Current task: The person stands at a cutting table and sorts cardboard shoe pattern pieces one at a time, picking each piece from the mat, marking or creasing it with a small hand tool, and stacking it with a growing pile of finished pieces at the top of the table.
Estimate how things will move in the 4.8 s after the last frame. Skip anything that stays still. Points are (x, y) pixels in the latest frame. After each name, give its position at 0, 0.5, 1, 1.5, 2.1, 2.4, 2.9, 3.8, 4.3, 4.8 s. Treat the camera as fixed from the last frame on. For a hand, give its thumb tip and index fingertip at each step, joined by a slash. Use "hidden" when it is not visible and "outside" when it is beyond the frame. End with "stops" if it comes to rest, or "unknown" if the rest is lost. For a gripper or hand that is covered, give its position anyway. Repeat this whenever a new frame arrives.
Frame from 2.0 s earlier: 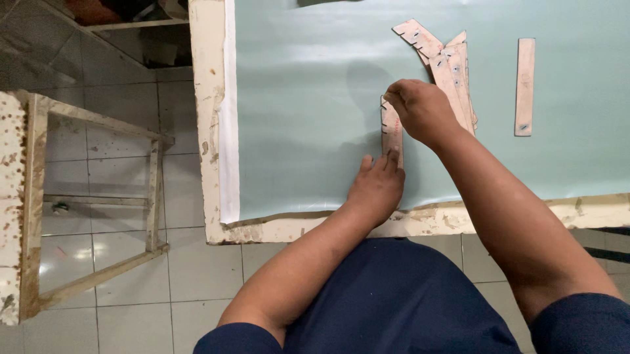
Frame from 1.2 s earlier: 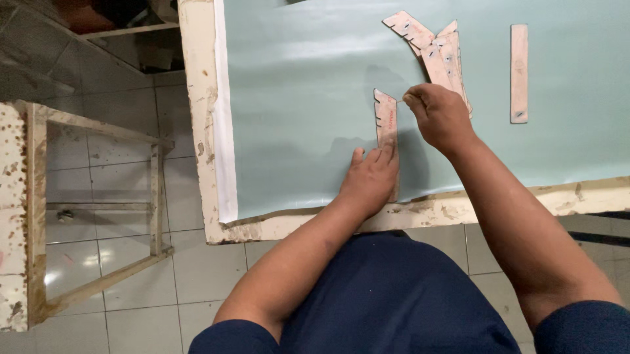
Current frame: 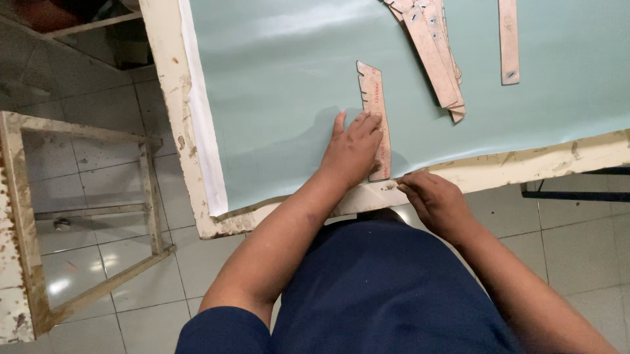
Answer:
curved notched cardboard pattern piece: (376, 120) (376, 120) (376, 120) (376, 120) (405, 107) (397, 113) (383, 123) (411, 109) stops
thin marking tool: (395, 180) (378, 183) (379, 126) (450, 48) (454, 91) hidden hidden hidden hidden hidden
pile of cardboard pattern pieces: (431, 46) (431, 46) (431, 46) (453, 7) outside stops
left hand: (375, 163)/(379, 138) (371, 151)/(377, 140) (365, 135)/(377, 131) (403, 158)/(386, 126) (382, 131)/(381, 128) (357, 132)/(345, 115) (328, 144)/(308, 122) (398, 165)/(392, 120) (401, 166)/(396, 121) (393, 170)/(386, 120)
right hand: (402, 189)/(402, 182) (382, 189)/(383, 182) (382, 130)/(386, 126) (458, 68)/(457, 48) (457, 90)/(442, 95) (435, 115)/(441, 99) (392, 92)/(416, 62) (423, 156)/(425, 127) (422, 158)/(420, 131) (421, 159)/(420, 132)

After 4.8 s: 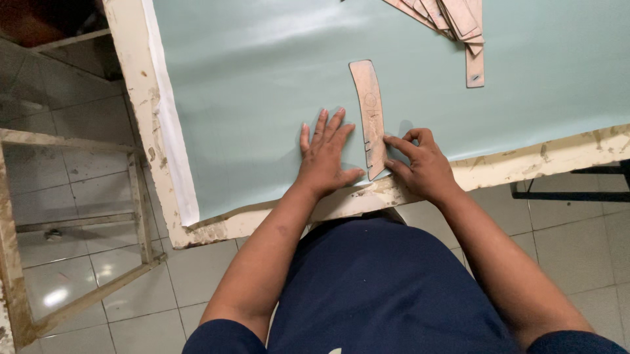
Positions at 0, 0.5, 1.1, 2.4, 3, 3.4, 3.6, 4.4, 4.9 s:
thin marking tool: hidden hidden hidden (357, 134) (350, 129) (341, 71) (338, 58) (373, 70) (386, 159)
left hand: (361, 177)/(353, 127) (366, 177)/(360, 130) (364, 176)/(359, 131) (383, 173)/(371, 144) (377, 169)/(368, 147) (371, 158)/(369, 152) (369, 155)/(371, 148) (368, 152)/(368, 147) (363, 162)/(363, 128)
right hand: (388, 165)/(387, 139) (386, 165)/(383, 139) (386, 165)/(383, 139) (356, 129)/(364, 129) (349, 129)/(356, 129) (342, 75)/(347, 73) (338, 54)/(343, 52) (375, 69)/(379, 68) (392, 161)/(394, 158)

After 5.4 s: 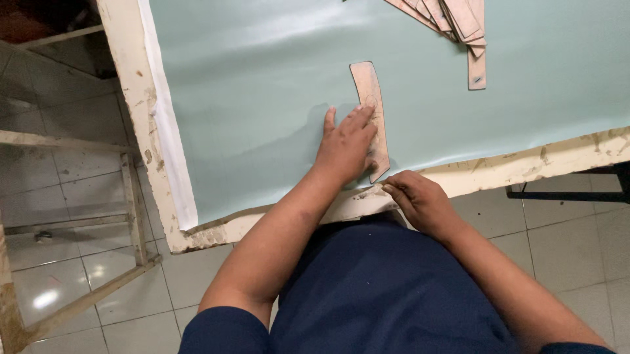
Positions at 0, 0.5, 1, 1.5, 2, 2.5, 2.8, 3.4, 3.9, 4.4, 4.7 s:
curved notched cardboard pattern piece: (374, 120) (374, 120) (374, 120) (374, 120) (374, 120) (374, 120) (374, 116) (438, 131) (437, 134) (412, 121) (399, 115)
thin marking tool: (382, 183) (379, 174) (376, 165) (374, 150) (370, 141) hidden hidden hidden hidden (426, 118) hidden
left hand: (369, 163)/(372, 134) (367, 148)/(373, 133) (361, 135)/(373, 132) (367, 132)/(371, 132) (364, 131)/(371, 130) (369, 155)/(366, 127) (390, 164)/(371, 142) (401, 154)/(405, 145) (409, 228)/(408, 222) (347, 198)/(340, 199) (373, 170)/(370, 164)
right hand: (386, 189)/(388, 184) (383, 180)/(384, 174) (380, 168)/(382, 164) (378, 151)/(381, 146) (372, 144)/(374, 139) (398, 143)/(388, 132) (417, 173)/(396, 150) (446, 131)/(426, 150) (445, 129)/(439, 133) (419, 124)/(419, 113) (407, 120)/(416, 102)

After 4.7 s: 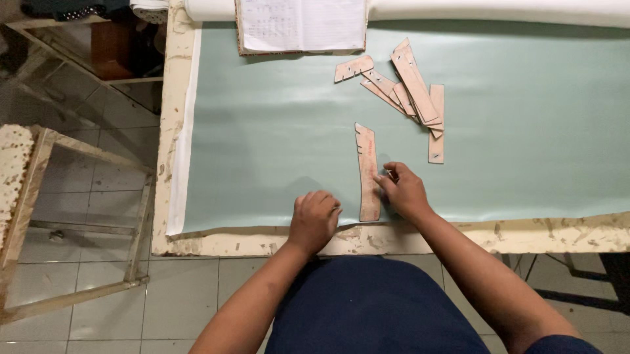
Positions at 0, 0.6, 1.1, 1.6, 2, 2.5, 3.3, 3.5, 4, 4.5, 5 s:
thin marking tool: hidden hidden hidden hidden hidden hidden (358, 176) (359, 157) (359, 145) (358, 132) (357, 122)
left hand: (339, 212)/(337, 206) (347, 204)/(361, 183) (344, 202)/(360, 185) (359, 212)/(360, 184) (359, 211)/(364, 188) (360, 210)/(365, 187) (366, 206)/(366, 186) (367, 212)/(367, 194) (360, 204)/(370, 186) (357, 200)/(370, 184) (354, 201)/(369, 183)
right hand: (376, 178)/(387, 166) (380, 217)/(382, 188) (377, 219)/(381, 190) (377, 219)/(381, 189) (376, 219)/(381, 190) (378, 219)/(381, 190) (356, 175)/(358, 174) (358, 158)/(359, 157) (359, 147)/(361, 147) (357, 136)/(360, 134) (356, 123)/(359, 124)

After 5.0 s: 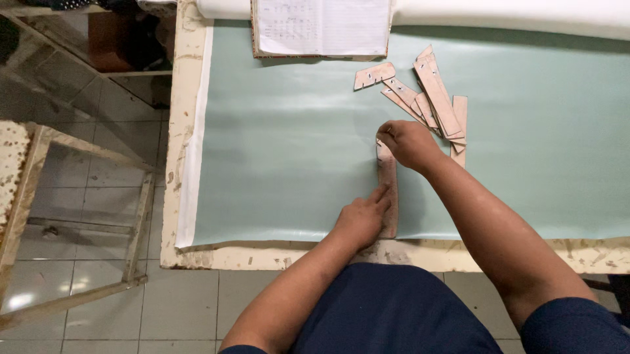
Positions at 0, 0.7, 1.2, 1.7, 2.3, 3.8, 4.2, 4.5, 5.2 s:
curved notched cardboard pattern piece: (387, 186) (387, 186) (387, 186) (387, 186) (387, 186) (372, 168) (437, 188) (424, 190) (421, 191)
thin marking tool: (380, 135) (398, 138) (407, 207) (405, 244) (384, 237) (460, 185) (464, 202) (438, 206) hidden
left hand: (373, 217)/(390, 198) (380, 219)/(383, 206) (380, 223)/(390, 195) (380, 212)/(393, 196) (379, 210)/(384, 203) (357, 196)/(353, 189) (407, 202)/(406, 173) (405, 236)/(406, 195) (407, 235)/(406, 195)
right hand: (380, 137)/(381, 136) (399, 137)/(400, 137) (410, 208)/(409, 204) (409, 250)/(408, 245) (387, 240)/(385, 237) (452, 189)/(451, 185) (445, 210)/(440, 208) (425, 216)/(434, 204) (427, 232)/(426, 206)

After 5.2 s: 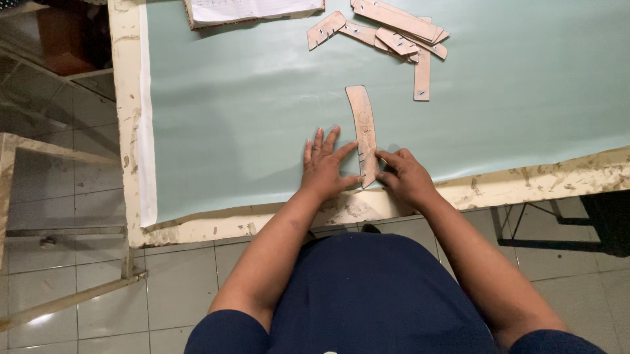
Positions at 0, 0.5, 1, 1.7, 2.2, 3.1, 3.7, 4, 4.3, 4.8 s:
curved notched cardboard pattern piece: (365, 136) (365, 135) (363, 134) (362, 134) (356, 122) stops
thin marking tool: hidden hidden hidden hidden (379, 159) (349, 134) (342, 88) (342, 79) (353, 79) (373, 102)
left hand: (361, 183)/(356, 144) (361, 184)/(356, 145) (360, 181)/(356, 144) (359, 182)/(355, 144) (360, 167)/(368, 150) (368, 171)/(363, 158) (371, 168)/(365, 156) (371, 165)/(365, 155) (366, 162)/(366, 151) (361, 164)/(367, 148)
right hand: (380, 177)/(377, 152) (378, 176)/(377, 151) (376, 178)/(376, 153) (375, 178)/(375, 152) (377, 164)/(377, 151) (347, 137)/(352, 137) (342, 89)/(344, 87) (340, 79)/(343, 79) (352, 74)/(355, 73) (373, 103)/(375, 102)

